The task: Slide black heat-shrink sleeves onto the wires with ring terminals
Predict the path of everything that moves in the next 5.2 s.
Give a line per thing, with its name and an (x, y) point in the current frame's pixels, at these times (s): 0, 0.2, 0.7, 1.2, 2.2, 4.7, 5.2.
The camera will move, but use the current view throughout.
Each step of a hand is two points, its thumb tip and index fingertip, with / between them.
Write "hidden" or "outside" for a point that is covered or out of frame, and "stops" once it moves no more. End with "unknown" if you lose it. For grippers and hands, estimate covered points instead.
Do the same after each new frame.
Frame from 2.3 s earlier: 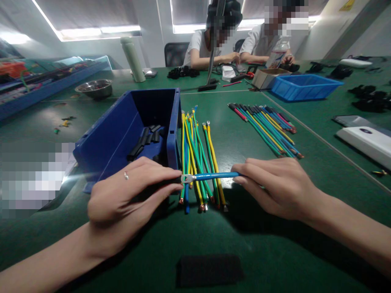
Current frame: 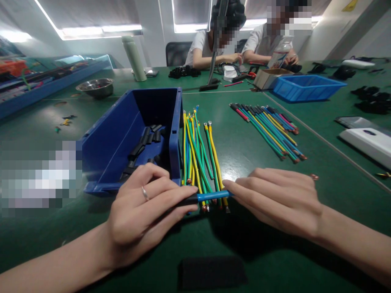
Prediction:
blue wire with ring terminal: (229, 194) (228, 194) (238, 178) (236, 190) (232, 197) (227, 198) (227, 196)
black heat-shrink sleeve: (188, 199) (191, 201) (198, 183) (202, 197) (217, 199) (201, 204) (197, 209)
left hand: (190, 204)/(198, 190) (188, 201)/(198, 189) (181, 186)/(189, 178) (186, 198)/(195, 193) (187, 203)/(196, 193) (175, 213)/(187, 207) (175, 212)/(177, 207)
right hand: (239, 195)/(227, 185) (236, 191)/(225, 186) (242, 177)/(234, 175) (243, 188)/(231, 183) (225, 204)/(222, 195) (234, 200)/(225, 202) (248, 187)/(219, 188)

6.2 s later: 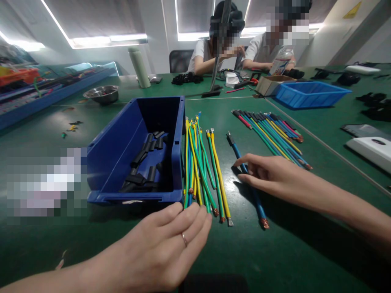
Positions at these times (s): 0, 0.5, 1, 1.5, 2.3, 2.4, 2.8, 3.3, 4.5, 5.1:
blue wire with ring terminal: (245, 171) (240, 173) (242, 151) (247, 137) (255, 131) (259, 136) (263, 137) stops
black heat-shrink sleeve: (231, 140) (231, 139) (233, 125) (231, 117) (244, 116) (243, 116) (247, 115) stops
right hand: (239, 179)/(236, 173) (258, 243)/(247, 199) (252, 182)/(244, 174) (257, 154)/(252, 151) (245, 133)/(246, 123) (242, 125)/(244, 114) (242, 122)/(248, 112) (243, 123)/(249, 112) (250, 122)/(257, 112) (214, 213)/(202, 175)

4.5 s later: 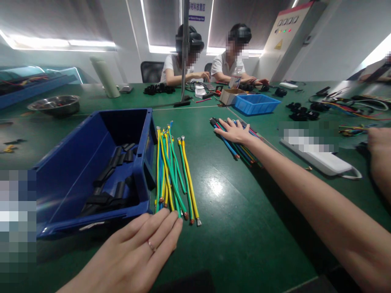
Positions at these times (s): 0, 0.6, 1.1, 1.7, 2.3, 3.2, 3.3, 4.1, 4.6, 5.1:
bunch of green, yellow and blue wires: (174, 171) (174, 171) (172, 175) (174, 177) (172, 174) (176, 174) (175, 174) (178, 176) (180, 176) (182, 176)
left hand: (169, 246)/(184, 227) (169, 247)/(183, 228) (167, 252)/(179, 234) (167, 249)/(179, 241) (175, 253)/(176, 241) (172, 251)/(193, 227) (171, 252)/(193, 229) (170, 253)/(196, 231) (157, 261)/(196, 236) (167, 262)/(198, 241)
right hand: (215, 129)/(220, 119) (183, 217)/(171, 183) (185, 205)/(176, 178) (188, 205)/(178, 176) (187, 227)/(174, 187) (186, 203)/(174, 186) (185, 203)/(174, 184) (186, 204)/(178, 173) (188, 202)/(177, 195) (187, 204)/(180, 199)

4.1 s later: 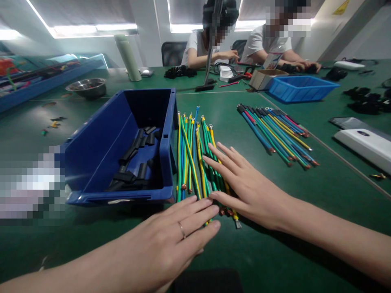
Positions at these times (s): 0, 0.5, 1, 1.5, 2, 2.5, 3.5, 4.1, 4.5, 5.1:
bunch of green, yellow and blue wires: (201, 164) (203, 165) (205, 165) (211, 166) (211, 167) (204, 166) (198, 165) stops
left hand: (193, 243)/(221, 226) (179, 247)/(221, 232) (189, 251)/(223, 237) (197, 255)/(226, 245) (189, 243)/(219, 223) (197, 253)/(222, 213) (195, 252)/(222, 218) (193, 250)/(221, 215) (195, 250)/(219, 214) (194, 246)/(217, 208)
right hand: (210, 195)/(201, 161) (213, 194)/(200, 184) (212, 196)/(203, 189) (210, 201)/(209, 196) (213, 179)/(209, 162) (208, 179)/(201, 149) (199, 180)/(186, 164) (193, 168)/(186, 161) (192, 171)/(174, 161) (199, 156)/(192, 159)

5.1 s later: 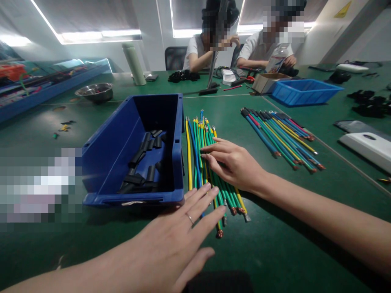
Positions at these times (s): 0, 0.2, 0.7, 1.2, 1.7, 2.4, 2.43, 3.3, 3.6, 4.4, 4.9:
right hand: (207, 159)/(200, 163) (208, 166)/(193, 160) (206, 170)/(194, 161) (206, 168)/(192, 154) (215, 154)/(204, 148) (210, 155)/(203, 137) (210, 155)/(203, 137) (216, 156)/(208, 150) (219, 178)/(209, 159) (230, 231)/(208, 175) (227, 207)/(214, 189)

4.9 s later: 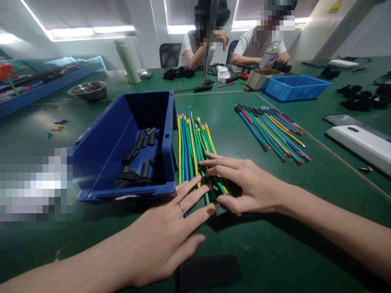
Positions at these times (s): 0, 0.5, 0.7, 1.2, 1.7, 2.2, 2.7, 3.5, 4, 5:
yellow-green striped wire: (219, 181) (229, 156) (233, 154) (238, 165) (242, 178) (231, 179) stops
left hand: (198, 235)/(217, 206) (198, 235)/(219, 206) (198, 235)/(219, 207) (196, 231)/(214, 200) (190, 229)/(214, 213) (188, 226)/(217, 202) (193, 230)/(220, 197) (191, 226)/(218, 200) (193, 226)/(213, 202) (194, 225)/(207, 189)
right hand: (216, 199)/(205, 182) (256, 156)/(222, 166) (282, 163)/(233, 164) (221, 157)/(227, 148) (229, 160)/(216, 147) (211, 175)/(201, 170) (211, 177)/(199, 169) (215, 180)/(205, 174) (214, 187)/(206, 184) (213, 211)/(205, 195)

